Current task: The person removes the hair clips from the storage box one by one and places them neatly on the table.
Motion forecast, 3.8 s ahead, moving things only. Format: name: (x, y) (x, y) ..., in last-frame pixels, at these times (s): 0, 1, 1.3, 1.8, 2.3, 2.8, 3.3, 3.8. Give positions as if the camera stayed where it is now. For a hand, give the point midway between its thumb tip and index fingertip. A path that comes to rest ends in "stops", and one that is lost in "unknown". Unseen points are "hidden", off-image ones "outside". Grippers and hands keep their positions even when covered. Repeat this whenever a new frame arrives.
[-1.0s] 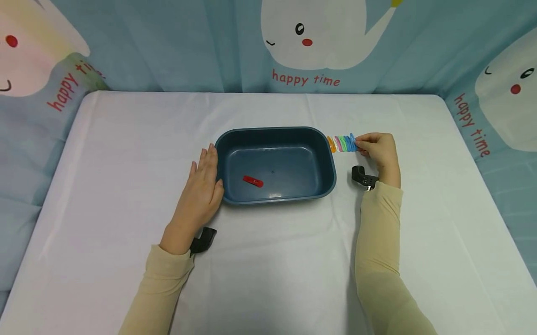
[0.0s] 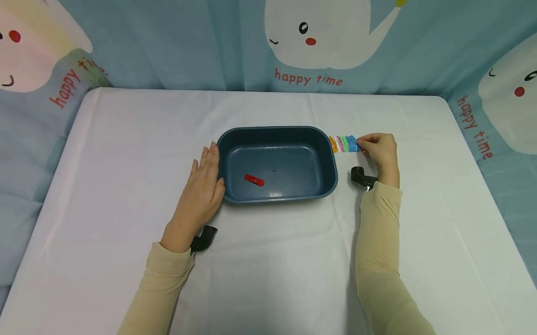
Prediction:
right hand: (356, 140) (359, 139) (360, 135) (358, 128) (342, 126) (331, 128) (317, 133) (296, 144)

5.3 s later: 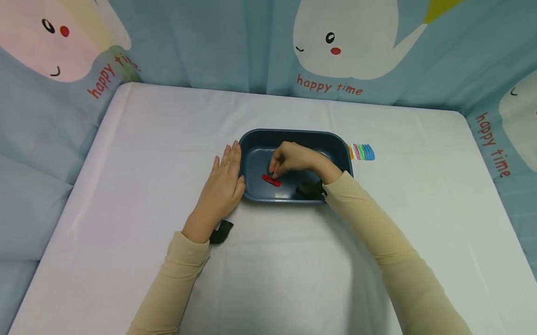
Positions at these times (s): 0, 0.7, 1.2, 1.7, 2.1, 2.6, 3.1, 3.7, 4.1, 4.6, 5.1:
red hair clip: (271, 180) (272, 179) (273, 178) (273, 175) (274, 174) (274, 171) (275, 166) (281, 161) (297, 156) (316, 156) (330, 150)
right hand: (267, 175) (268, 179) (268, 178) (270, 174) (271, 172) (271, 168) (274, 165) (281, 160) (298, 156) (316, 156) (330, 151)

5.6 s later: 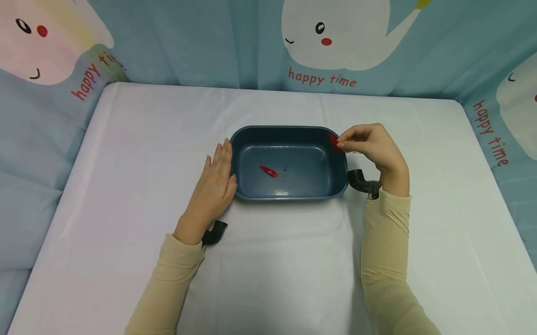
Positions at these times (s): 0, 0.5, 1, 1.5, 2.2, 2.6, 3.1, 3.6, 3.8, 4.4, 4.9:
red hair clip: (335, 142) (343, 142) (353, 140) (362, 140) (371, 143) (370, 144) stops
right hand: (336, 143) (341, 142) (352, 140) (361, 140) (369, 143) (370, 145) (371, 143) (370, 145) (372, 144) (374, 141) (371, 136)

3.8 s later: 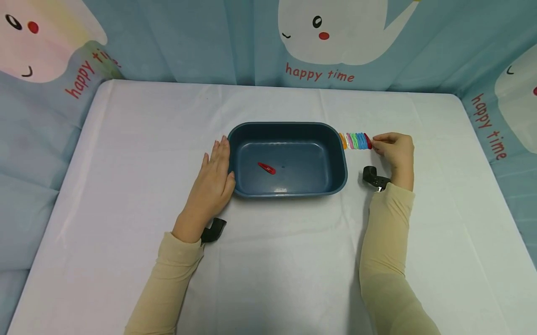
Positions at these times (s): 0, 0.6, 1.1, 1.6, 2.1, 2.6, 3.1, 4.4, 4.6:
right hand: (370, 140) (373, 136) (369, 131) (360, 129) (349, 127) (334, 133) (291, 149) (263, 167) (263, 165)

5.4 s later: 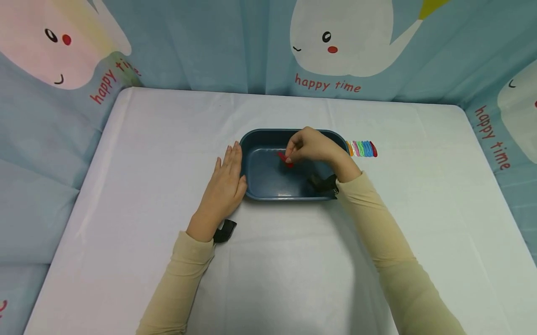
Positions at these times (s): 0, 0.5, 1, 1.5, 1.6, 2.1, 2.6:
red hair clip: (285, 160) (299, 154) (321, 149) (337, 148) (341, 147) (354, 145) (374, 144)
right hand: (283, 159) (296, 154) (320, 149) (336, 147) (339, 147) (353, 146) (372, 144)

